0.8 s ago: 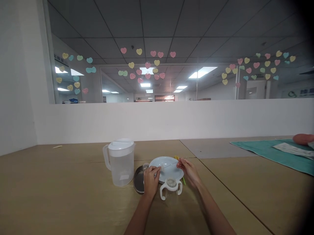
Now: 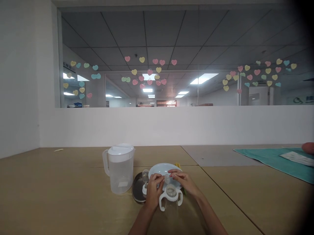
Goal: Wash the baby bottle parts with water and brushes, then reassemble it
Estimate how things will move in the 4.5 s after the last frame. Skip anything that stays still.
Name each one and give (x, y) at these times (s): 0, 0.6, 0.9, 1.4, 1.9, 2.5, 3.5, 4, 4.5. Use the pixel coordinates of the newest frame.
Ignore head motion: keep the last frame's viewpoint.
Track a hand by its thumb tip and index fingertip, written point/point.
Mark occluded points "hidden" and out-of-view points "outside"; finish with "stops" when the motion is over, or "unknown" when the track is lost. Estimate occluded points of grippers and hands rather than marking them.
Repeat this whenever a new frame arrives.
clear straw with white weight: (167, 177) (169, 179) (169, 179) (168, 179) (168, 179) (165, 178) (166, 176) (166, 179) (162, 181)
thin wire straw brush: (171, 174) hidden hidden hidden (170, 177) (170, 174) (172, 171) (178, 172) (179, 173)
left hand: (164, 179)/(168, 177) (166, 179)/(170, 179) (166, 179)/(169, 179) (165, 180)/(169, 179) (166, 180)/(169, 180) (163, 178)/(166, 177) (164, 177)/(166, 177) (165, 179)/(166, 179) (159, 180)/(162, 179)
right hand: (173, 175)/(170, 177) (181, 167)/(168, 171) (177, 174)/(168, 172) (176, 174)/(168, 172) (169, 180)/(168, 174) (175, 174)/(175, 175) (175, 168)/(176, 170) (186, 165)/(187, 167) (193, 166)/(195, 169)

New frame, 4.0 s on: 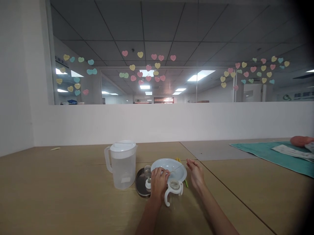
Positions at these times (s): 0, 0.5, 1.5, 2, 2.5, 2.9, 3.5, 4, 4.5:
white collar with nipple: (148, 183) (148, 183) (148, 183) (148, 183) (148, 183) (153, 176) (161, 164) (170, 171) (172, 169)
clear straw with white weight: (169, 173) (164, 176) (165, 168) (166, 172) (173, 181) (174, 193) stops
thin wire straw brush: (180, 166) (181, 168) (182, 170) (181, 171) (180, 171) (175, 172) (172, 172) hidden hidden
left hand: (168, 173)/(169, 173) (162, 174)/(165, 174) (160, 165)/(160, 164) (162, 166)/(162, 165) (168, 175)/(171, 178) (150, 177)/(150, 173) (160, 167)/(156, 164) (168, 171)/(164, 171) (167, 169)/(160, 170)
right hand: (188, 160)/(189, 162) (195, 160)/(196, 163) (189, 160)/(190, 164) (189, 160)/(189, 164) (188, 161)/(188, 165) (188, 163)/(183, 166) (180, 163)/(178, 162) (171, 175)/(169, 165) (173, 169)/(171, 163)

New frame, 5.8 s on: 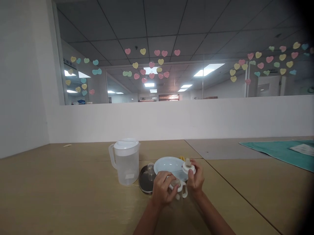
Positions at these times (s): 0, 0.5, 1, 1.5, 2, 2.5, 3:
white collar with nipple: (188, 167) (180, 176) (175, 178) (175, 179) (174, 180) (173, 182) (176, 181)
left hand: (176, 185)/(177, 180) (174, 184)/(173, 176) (176, 186)/(173, 173) (179, 187)/(174, 173) (178, 186)/(174, 173) (179, 188)/(175, 176) (181, 190)/(174, 171)
right hand: (190, 169)/(190, 163) (182, 178)/(180, 169) (178, 179)/(176, 173) (180, 180)/(179, 181) (178, 187)/(177, 191) (178, 186)/(174, 182) (183, 176)/(181, 172)

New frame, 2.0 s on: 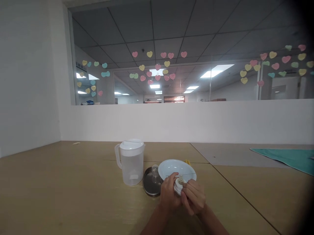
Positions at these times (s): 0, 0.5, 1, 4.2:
baby bottle with white handles: (179, 192) (178, 192) (181, 194) (185, 195)
clear dome bottle cap: (155, 170) (155, 170) (155, 170) (183, 165)
left hand: (183, 190)/(179, 176) (184, 192)/(180, 179) (187, 195)/(180, 174) (183, 171)/(183, 159)
right hand: (184, 191)/(183, 195) (184, 190)/(179, 186) (189, 180)/(186, 176) unknown

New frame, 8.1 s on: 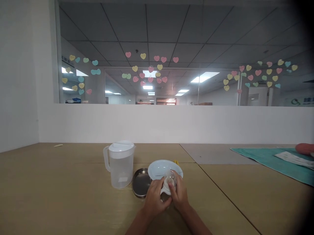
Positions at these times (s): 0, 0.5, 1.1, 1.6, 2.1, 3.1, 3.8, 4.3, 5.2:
white collar with nipple: (168, 186) (168, 184) (169, 184) (168, 184) (169, 182) (172, 172) (182, 162) (181, 164) (174, 169)
clear dome bottle cap: (171, 178) (185, 185) (173, 175) (164, 170) stops
right hand: (170, 182)/(171, 171) (179, 187)/(183, 173) (177, 178)/(172, 170) (177, 175)/(171, 175) (169, 186)/(167, 177) (170, 179)/(167, 163) (184, 159)/(185, 155) (177, 163)/(181, 158) (170, 168)/(175, 167)

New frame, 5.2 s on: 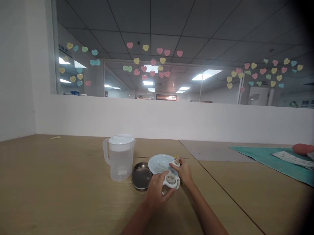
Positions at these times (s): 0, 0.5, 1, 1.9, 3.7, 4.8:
clear plastic pitcher: (121, 157) (121, 157) (121, 157) (121, 157) (122, 158) (144, 155)
white collar with nipple: (176, 163) (176, 163) (176, 164) (170, 172) stops
left hand: (173, 189)/(169, 173) (174, 189)/(170, 174) (174, 190)/(170, 174) (174, 190)/(170, 174) (110, 144)/(111, 146) (143, 133)/(141, 138)
right hand: (170, 163)/(175, 162) (171, 162)/(177, 162) (173, 164)/(177, 161) (182, 167)/(170, 156) (188, 165)/(187, 167) (188, 166)/(185, 169)

